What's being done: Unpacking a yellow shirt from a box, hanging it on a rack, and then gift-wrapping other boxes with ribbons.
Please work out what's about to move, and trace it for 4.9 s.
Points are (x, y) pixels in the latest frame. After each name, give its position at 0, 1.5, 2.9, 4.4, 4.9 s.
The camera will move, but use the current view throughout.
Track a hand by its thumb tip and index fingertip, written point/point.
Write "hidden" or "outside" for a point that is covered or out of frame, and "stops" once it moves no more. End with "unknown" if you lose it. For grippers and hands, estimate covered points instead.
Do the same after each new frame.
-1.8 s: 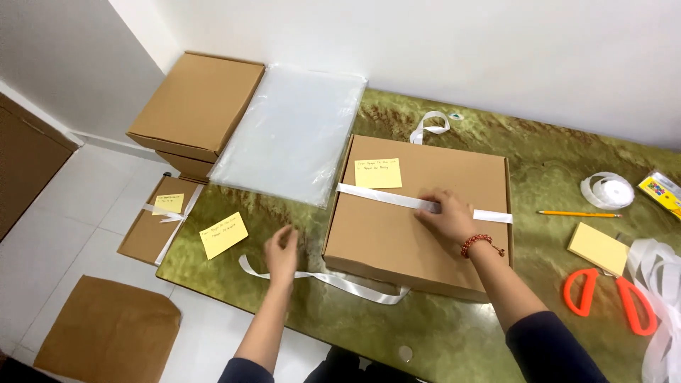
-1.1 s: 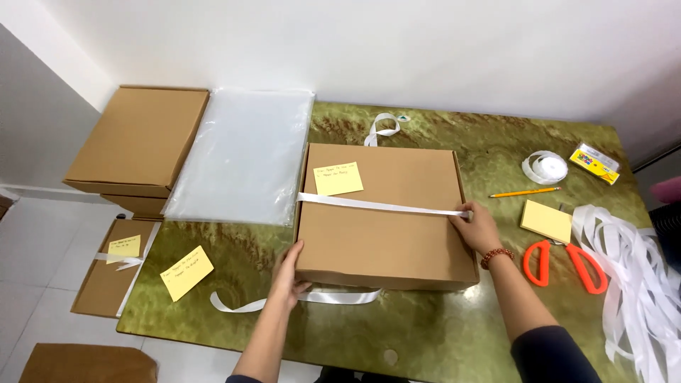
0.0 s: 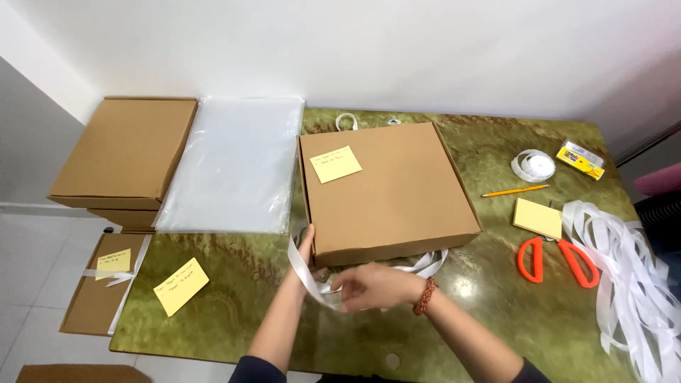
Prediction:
brown cardboard box: (387, 191) (405, 193) stops
long white ribbon: (322, 295) (353, 301) stops
yellow sticky note with writing: (335, 164) (276, 193) (163, 282) (186, 284) (186, 284)
left hand: (312, 224)/(312, 236) (269, 267)/(272, 267) (187, 286)/(177, 271) (335, 250)/(340, 253) (340, 251)/(347, 259)
right hand: (340, 313)/(332, 295) (304, 194)/(307, 193) (200, 284)/(215, 277) (418, 250)/(411, 263) (432, 213)/(433, 236)

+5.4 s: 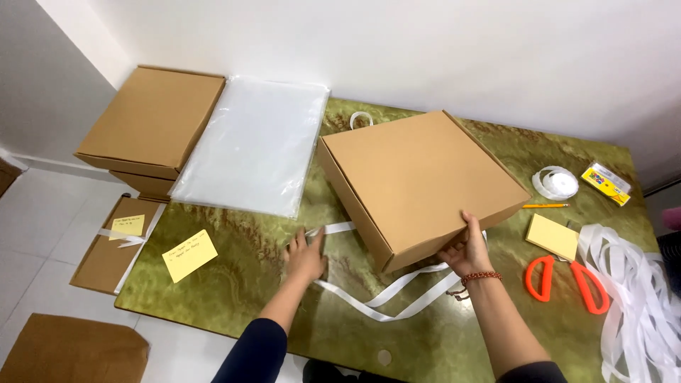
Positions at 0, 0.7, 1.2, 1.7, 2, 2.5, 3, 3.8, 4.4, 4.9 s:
brown cardboard box: (420, 188) (421, 156) (424, 205) (440, 214) (439, 210) (435, 216) (424, 236) (435, 324) stops
long white ribbon: (351, 300) (304, 307) outside (284, 312) (312, 281) (239, 283) (232, 361) outside outside outside
left hand: (326, 255)/(323, 229) (235, 335)/(234, 331) outside (307, 313)/(305, 315) (324, 309)/(309, 304) (230, 312)/(233, 314) outside outside outside outside
right hand: (463, 208)/(449, 225) (451, 187)/(436, 211) (472, 265)/(451, 279) (484, 263)/(465, 273) (472, 249)/(460, 260) (455, 247)/(443, 257) (418, 274)/(417, 287) outside outside outside

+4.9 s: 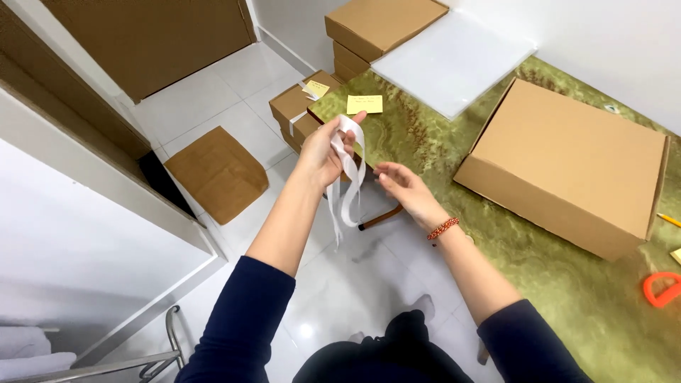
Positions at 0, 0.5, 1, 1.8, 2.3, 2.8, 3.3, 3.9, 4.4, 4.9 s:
long white ribbon: (347, 170) (367, 175) (373, 175) (366, 187) (372, 192) (339, 154) (376, 168) (392, 168) (385, 186) (383, 173)
left hand: (341, 117)/(342, 124) (382, 109)/(383, 117) (382, 117)/(390, 125) (390, 128)/(389, 144) (390, 158)/(380, 172) (299, 110)/(299, 128) (284, 155)/(277, 169) (406, 141)/(410, 124) (394, 141)/(405, 140) (400, 147)/(409, 141)
right hand: (378, 176)/(378, 163) (371, 153)/(369, 156) (377, 106)/(372, 115) (393, 151)/(390, 160) (369, 185)/(367, 165) (386, 193)/(384, 196) (427, 156)/(423, 159) (412, 117)/(402, 113) (402, 135)/(391, 135) (403, 116)/(397, 116)

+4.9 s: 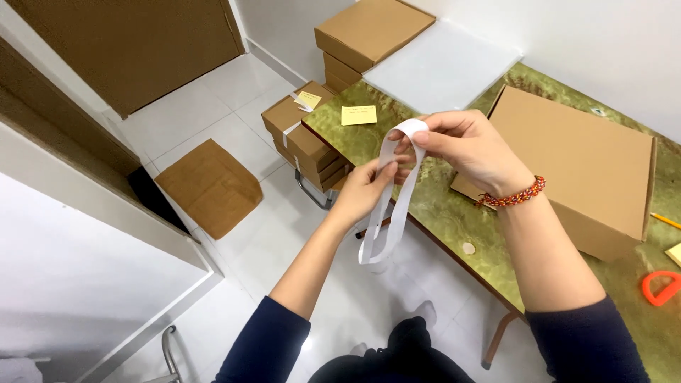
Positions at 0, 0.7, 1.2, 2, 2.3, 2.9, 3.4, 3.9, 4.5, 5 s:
long white ribbon: (390, 191) (421, 167) (464, 132) (375, 150) (342, 160) (312, 208) (359, 229) (369, 234) (379, 225) (396, 242)
left hand: (405, 164)/(413, 157) (402, 151)/(415, 154) (406, 148)/(393, 165) (347, 77)/(368, 77) (285, 71)/(304, 59) (261, 131)/(272, 120) (370, 187)/(378, 188) (374, 210)/(380, 214) (376, 196)/(385, 202) (410, 200)/(417, 203)
right hand: (410, 136)/(404, 136) (448, 163)/(445, 167) (533, 126)/(524, 133) (419, 225)/(416, 236) (401, 253)/(399, 257) (409, 272)/(416, 276) (368, 242)/(369, 238) (377, 239)/(379, 232) (404, 246)/(413, 246) (402, 254)/(411, 257)

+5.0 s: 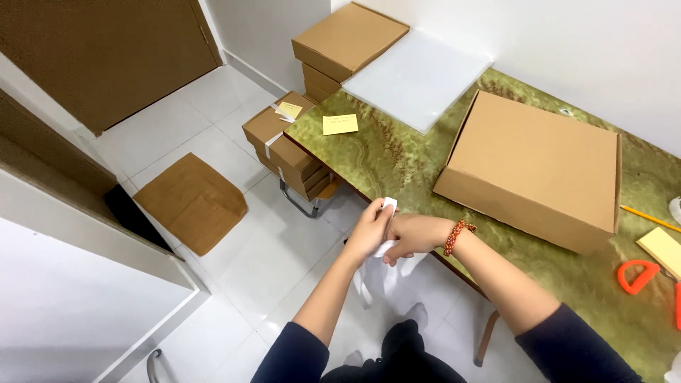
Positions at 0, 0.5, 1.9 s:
long white ribbon: (381, 249) (400, 234) outside
left hand: (392, 206)/(399, 209) (426, 225)/(423, 222) outside
right hand: (388, 260)/(397, 262) (416, 222)/(418, 221) outside

